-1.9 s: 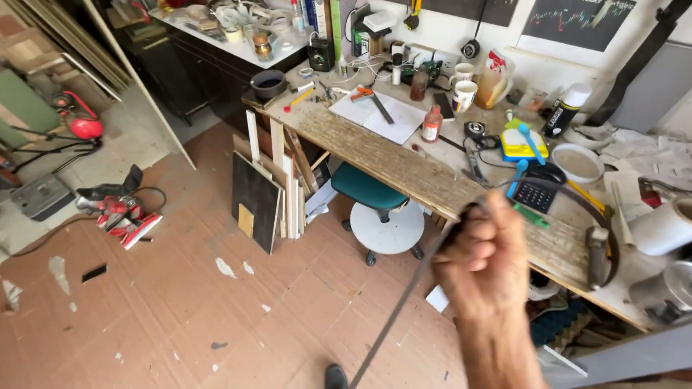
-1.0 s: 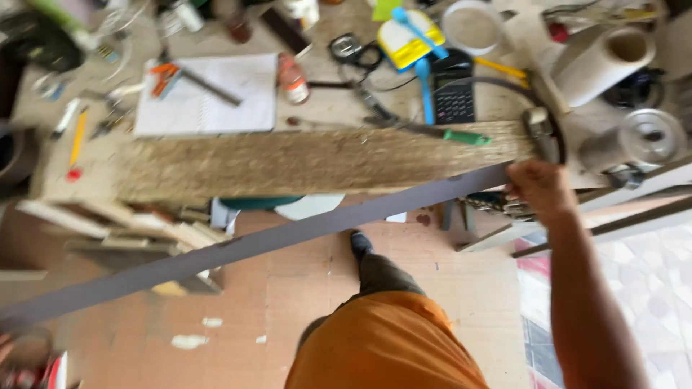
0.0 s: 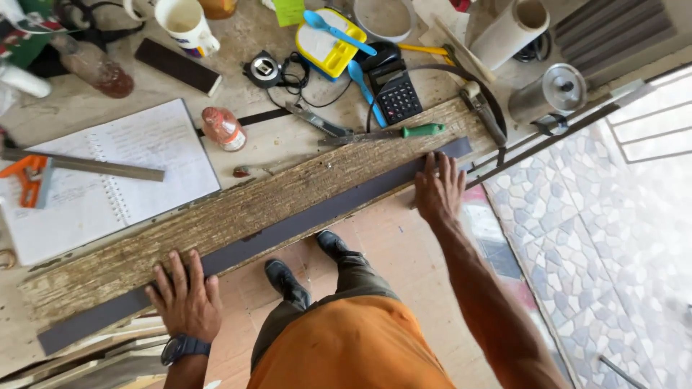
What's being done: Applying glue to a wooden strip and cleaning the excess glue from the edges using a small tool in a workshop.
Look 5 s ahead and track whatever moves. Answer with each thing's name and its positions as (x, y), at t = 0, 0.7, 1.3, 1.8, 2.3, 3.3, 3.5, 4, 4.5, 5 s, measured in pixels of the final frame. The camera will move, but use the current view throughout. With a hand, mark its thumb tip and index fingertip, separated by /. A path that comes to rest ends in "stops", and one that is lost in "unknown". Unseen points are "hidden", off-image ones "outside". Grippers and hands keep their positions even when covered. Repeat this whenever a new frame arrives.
long dark gray edging strip: (270, 237) (262, 233) (248, 242) (217, 237) (181, 260) stops
left hand: (214, 276)/(194, 249) (210, 276)/(189, 252) (209, 274)/(187, 249) (205, 274)/(190, 252) (210, 275)/(195, 251) (215, 276)/(200, 251) (217, 274)/(202, 251) (168, 300)/(142, 280) (151, 289)/(95, 302) (169, 313)/(146, 290)
right hand: (418, 169)/(425, 149) (416, 167)/(417, 146) (435, 160)/(442, 143) (257, 252)/(240, 237) (263, 242)/(245, 231) (268, 243)/(251, 231) (247, 256)/(227, 245) (250, 270)/(216, 254) (252, 269)/(216, 252) (257, 260)/(226, 249)

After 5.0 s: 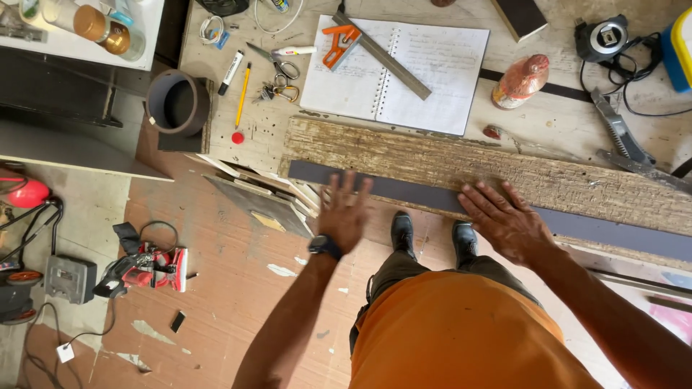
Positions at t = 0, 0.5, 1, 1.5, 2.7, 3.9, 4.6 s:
long dark gray edging strip: (544, 220) (544, 220) (534, 215) (580, 226) (508, 212) stops
orange glue bottle with red top: (520, 82) (520, 82) (520, 82) (520, 82) (555, 91) (318, 165) (328, 170)
left hand: (372, 211)/(375, 184) (411, 225)/(416, 194) (406, 227)/(416, 197) (368, 192)/(351, 164) (286, 192)/(301, 172) (298, 208)/(308, 186) (302, 207)/(311, 188)
right hand: (471, 226)/(458, 198) (414, 227)/(410, 194) outside (595, 249)/(624, 222) (514, 93)/(569, 56) (299, 183)/(300, 154) (310, 187)/(318, 160)

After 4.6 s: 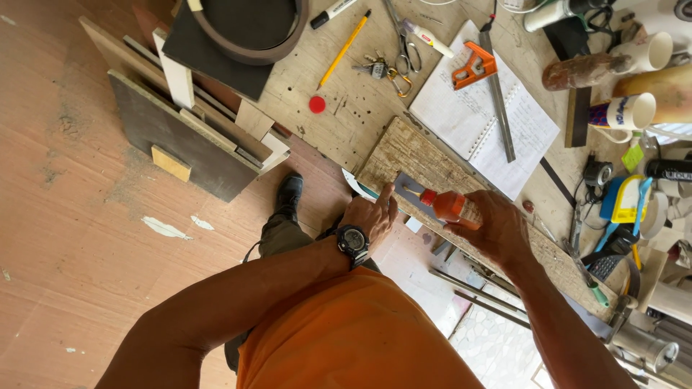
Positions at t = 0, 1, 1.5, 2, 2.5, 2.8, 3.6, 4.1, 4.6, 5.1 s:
orange glue bottle with red top: (453, 209) (532, 276) (562, 301) (597, 316) (595, 221) (581, 201) stops
small glue-stained brush: (541, 223) (541, 223) (541, 223) (541, 223) (541, 223) (541, 223) (594, 215) (444, 228) (433, 209) (428, 207)
left hand: (376, 221)/(389, 202) (386, 222)/(377, 221) (356, 219)/(343, 202) (371, 222)/(356, 220) (402, 235)/(387, 229) (428, 242)/(389, 245) (397, 227)/(377, 215) (362, 214)/(363, 198) (363, 215)/(364, 193) (368, 214)/(364, 199)
right hand: (445, 226)/(463, 201) (526, 292)/(550, 280) (561, 316)/(580, 307) (595, 335)/(615, 325) (605, 234)/(631, 227) (589, 223)/(617, 227) (588, 224)/(592, 217) (441, 240)/(445, 225) (431, 228)/(431, 208) (424, 226)/(420, 208)

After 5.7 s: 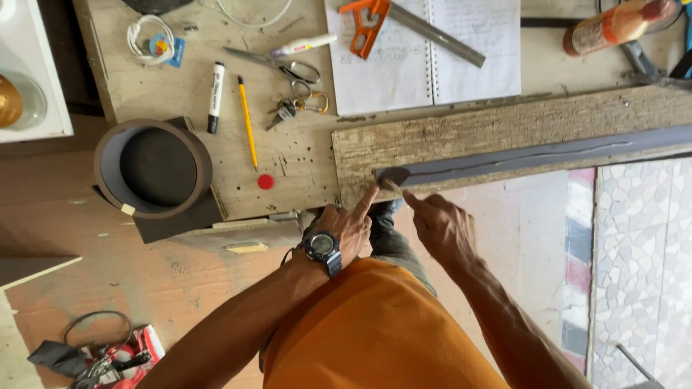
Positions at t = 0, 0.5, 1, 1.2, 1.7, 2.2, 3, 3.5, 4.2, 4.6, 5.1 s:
small glue-stained brush: (407, 196) (411, 195) (404, 188) (402, 196) (412, 201) (435, 206) (460, 196) (455, 190) (461, 187) (464, 204) (461, 191)
left hand: (356, 234)/(356, 226) (355, 236)/(360, 221) (360, 234)/(361, 224) (363, 229)/(363, 222) (361, 229)/(365, 219) (365, 230)/(366, 221) (364, 235)/(362, 226) (366, 242)/(361, 227) (369, 246)/(365, 226) (376, 245)/(368, 223) (375, 246)/(370, 221)
right hand: (425, 213)/(410, 200) (421, 215)/(407, 202) (414, 205)/(403, 195) (416, 207)/(402, 194) (425, 217)/(415, 199) (440, 219)/(431, 201) (461, 216)/(451, 198) (465, 207)/(456, 191) (463, 209)/(457, 192) (465, 219)/(456, 203) (457, 213)/(448, 189)

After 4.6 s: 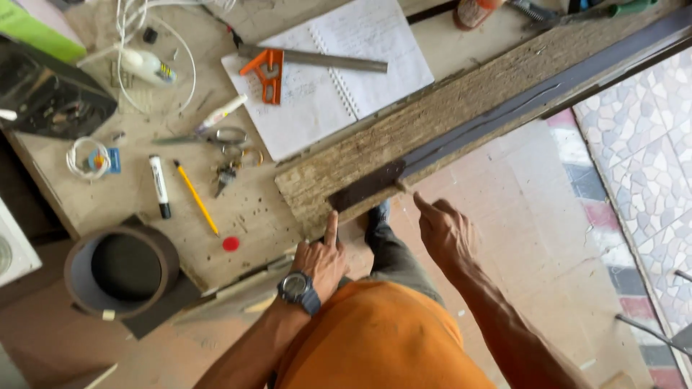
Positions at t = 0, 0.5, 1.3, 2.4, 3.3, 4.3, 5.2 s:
small glue-stained brush: (417, 198) (408, 188) (442, 178) (442, 183) (460, 162) (490, 149) (485, 152)
right hand: (422, 212)/(409, 199) (411, 210)/(395, 190) (447, 196)/(434, 181) (463, 188)/(446, 167) (472, 172)/(462, 157) (494, 154)/(479, 156) (505, 147)/(494, 156)

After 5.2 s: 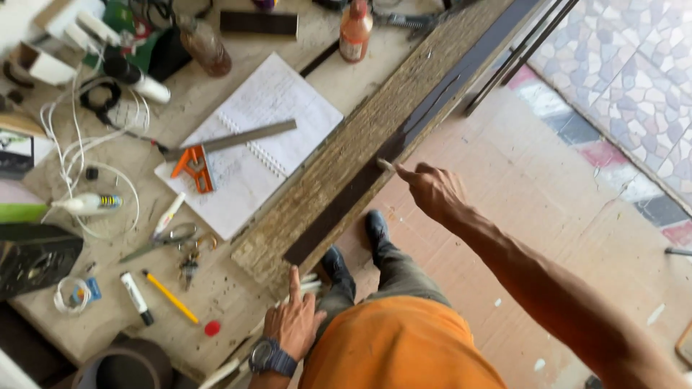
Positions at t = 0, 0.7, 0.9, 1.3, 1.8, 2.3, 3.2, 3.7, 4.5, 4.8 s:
small glue-stained brush: (400, 171) (406, 175) (405, 178) (386, 185) (405, 170) (444, 117) (468, 100) (464, 94) (510, 54) (505, 57)
right hand: (413, 162)/(412, 170) (420, 181)/(402, 170) (417, 179)/(403, 169) (382, 194)/(397, 197) (409, 176)/(409, 183) (453, 136)/(440, 128) (473, 108)/(462, 105) (477, 103)/(460, 121) (515, 66)/(496, 76) (517, 64)/(496, 83)

